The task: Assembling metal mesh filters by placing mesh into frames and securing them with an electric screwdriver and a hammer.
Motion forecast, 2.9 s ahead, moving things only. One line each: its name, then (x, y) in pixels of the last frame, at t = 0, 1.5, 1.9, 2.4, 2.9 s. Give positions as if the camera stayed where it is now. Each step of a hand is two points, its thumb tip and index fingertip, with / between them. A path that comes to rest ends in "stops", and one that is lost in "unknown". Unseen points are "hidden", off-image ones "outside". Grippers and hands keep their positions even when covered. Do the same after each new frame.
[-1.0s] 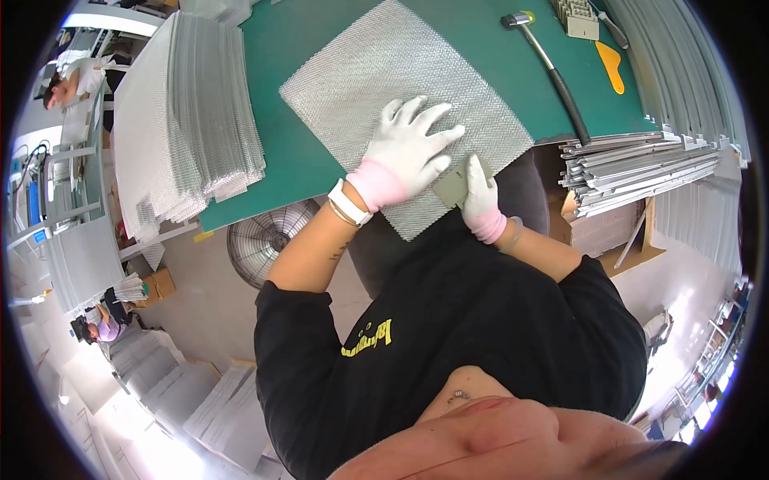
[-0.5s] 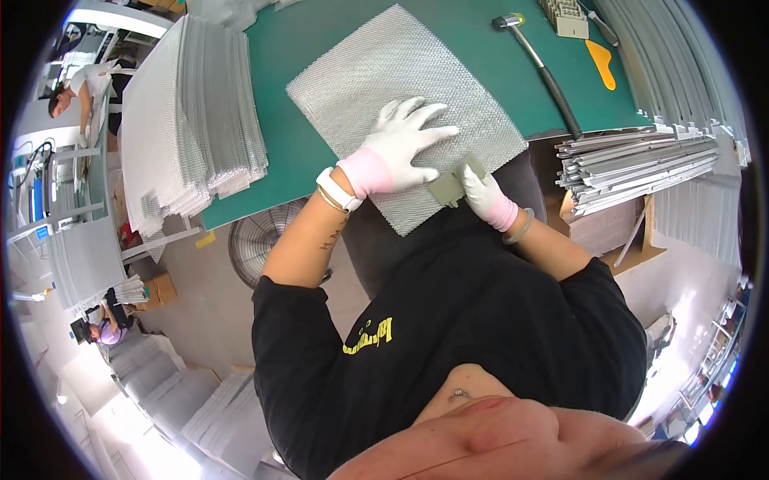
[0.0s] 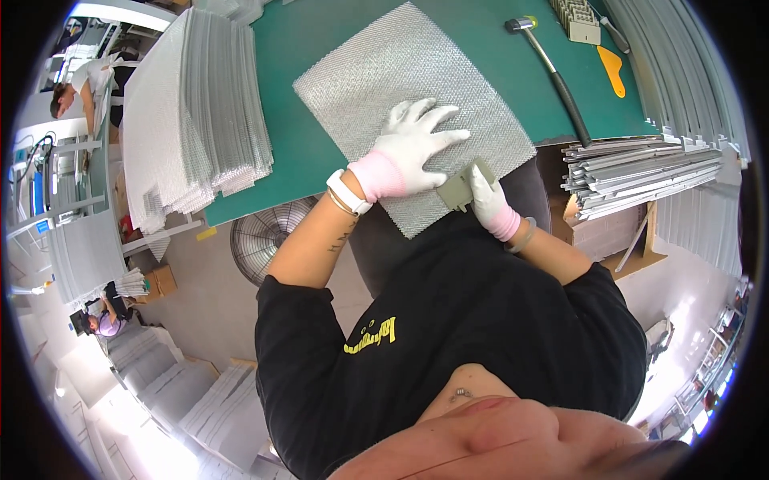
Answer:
silver metal mesh sheet: (412, 113) (426, 80) (418, 56) stops
olive plastic latch plate: (464, 184) (449, 166) (414, 121) stops
long aluminum frame strip: hidden hidden (667, 268) (602, 209) (644, 224)
left hand: (439, 174)/(466, 134) (425, 179)/(438, 142) (438, 185)/(451, 161) (535, 217)/(546, 184) (539, 263)/(553, 253)
right hand: (465, 170)/(453, 171) (587, 190)/(581, 171) (609, 263)/(618, 269) (572, 211)/(557, 213) (627, 206)/(615, 194)

